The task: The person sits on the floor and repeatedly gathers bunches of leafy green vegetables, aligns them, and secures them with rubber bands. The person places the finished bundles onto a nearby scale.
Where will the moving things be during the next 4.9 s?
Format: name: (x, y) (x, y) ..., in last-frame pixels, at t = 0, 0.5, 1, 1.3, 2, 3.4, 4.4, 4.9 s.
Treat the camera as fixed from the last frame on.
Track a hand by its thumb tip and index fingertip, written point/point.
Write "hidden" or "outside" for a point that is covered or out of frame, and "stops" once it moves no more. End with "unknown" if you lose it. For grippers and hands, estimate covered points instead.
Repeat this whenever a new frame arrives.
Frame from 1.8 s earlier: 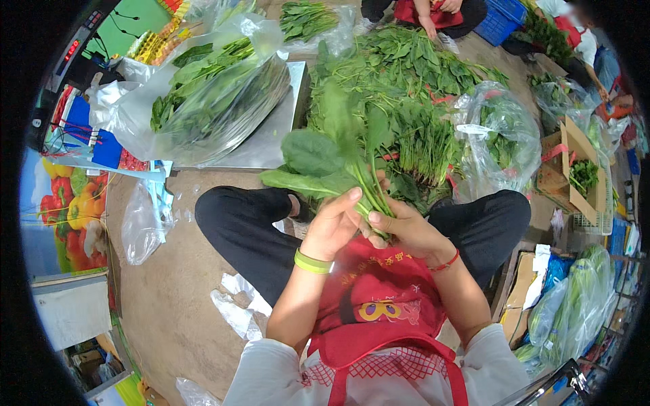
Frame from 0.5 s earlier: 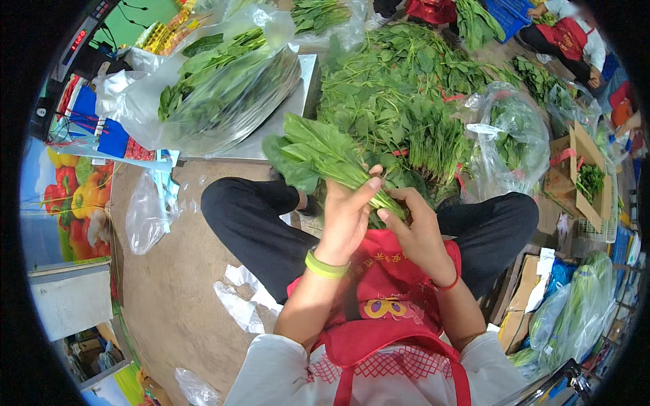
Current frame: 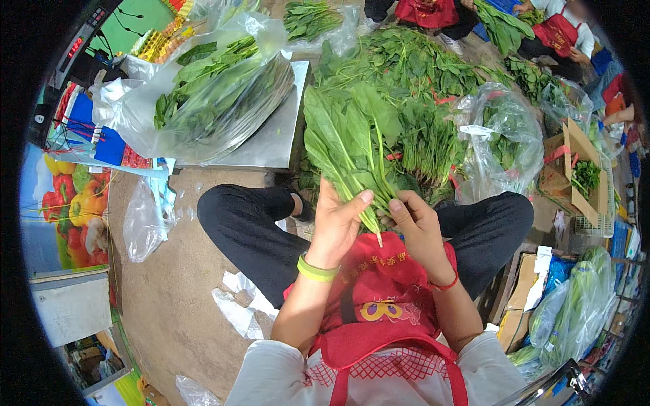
broad-leaf spinach bunch: (351, 157) (353, 148) (340, 147) (360, 142) (337, 162) (342, 177) (345, 129) (410, 137)
left hand: (370, 194)/(352, 158) (368, 200)/(358, 165) (369, 202)/(362, 157) (367, 195)/(361, 164) (369, 183)/(355, 156) (376, 189)/(337, 170) (317, 207)/(326, 173) (345, 214)/(361, 172)
right hand: (392, 203)/(389, 203) (396, 206)/(393, 201) (389, 215)/(396, 203) (395, 214)/(393, 207) (397, 212)/(405, 203) (454, 188)/(445, 187) (360, 177)/(353, 162) (354, 197)/(347, 167)

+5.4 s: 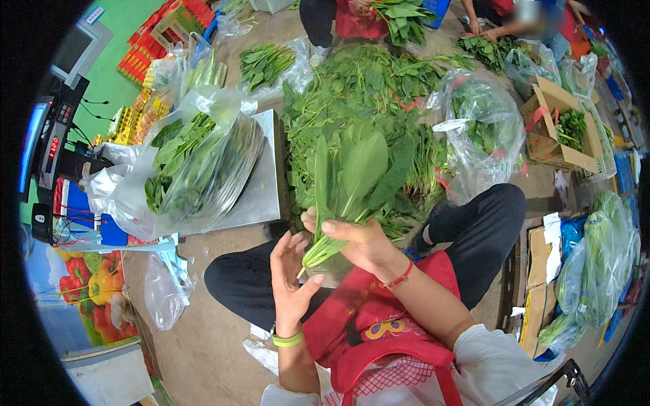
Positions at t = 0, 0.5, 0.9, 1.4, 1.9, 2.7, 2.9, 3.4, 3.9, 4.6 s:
broad-leaf spinach bunch: (352, 188) (350, 182) (341, 181) (237, 171) (125, 175) (163, 154) hidden hidden hidden hidden
left hand: (324, 273)/(290, 233) (292, 248)/(299, 234) (288, 242)/(297, 240) (209, 241)/(198, 241) (100, 210)/(104, 204) (180, 218)/(161, 206) (316, 196)/(319, 171) (345, 188)/(353, 172) (341, 192)/(351, 176) (341, 192)/(350, 176)
right hand: (326, 226)/(316, 201) (315, 225)/(315, 199) (315, 236)/(314, 198) (251, 199)/(250, 186) (134, 193)/(138, 190) (291, 227)/(293, 227) (397, 219)/(398, 218) (430, 188)/(434, 183) (428, 186)/(428, 184) (427, 179)/(435, 174)

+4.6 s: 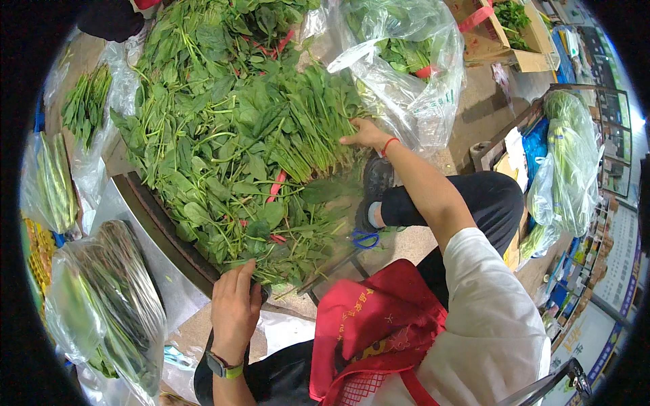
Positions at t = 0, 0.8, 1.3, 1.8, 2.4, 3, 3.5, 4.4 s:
loose leafy spinach bunch: (340, 110) (342, 108) (343, 97) (261, 175) (159, 350) (172, 341) (172, 333) (173, 349)
left hand: (256, 287)/(251, 263) (254, 289)/(249, 265) (252, 292)/(246, 268) (288, 320)/(280, 285) (176, 361)/(167, 340) (215, 353)/(184, 325) (221, 346)/(194, 314) (218, 368)/(186, 337)
right hand: (342, 140)/(349, 123) (353, 131)/(353, 126) (357, 114)/(366, 110) (357, 172)/(328, 180) (258, 346)/(240, 345) (234, 342)/(235, 322) (236, 347)/(230, 322) (244, 359)/(231, 337)

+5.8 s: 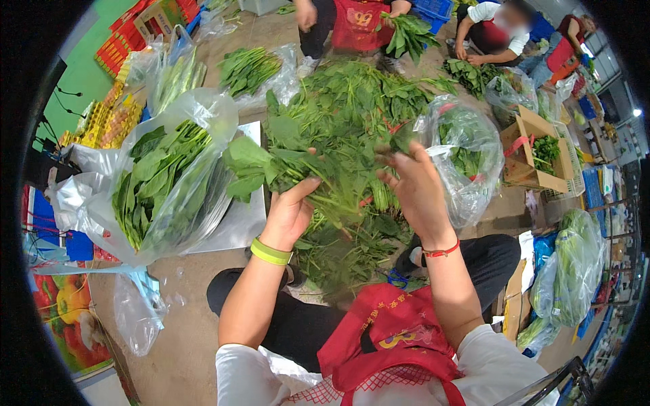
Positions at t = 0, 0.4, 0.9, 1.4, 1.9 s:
left hand: (317, 179)/(312, 152) (327, 185)/(323, 160) (323, 188)/(320, 158) (328, 189)/(335, 180) (336, 181)/(338, 174)
right hand: (400, 156)/(393, 146) (375, 179)/(369, 176) (389, 171)/(401, 155) (318, 186)/(323, 179) (355, 209)/(362, 187)

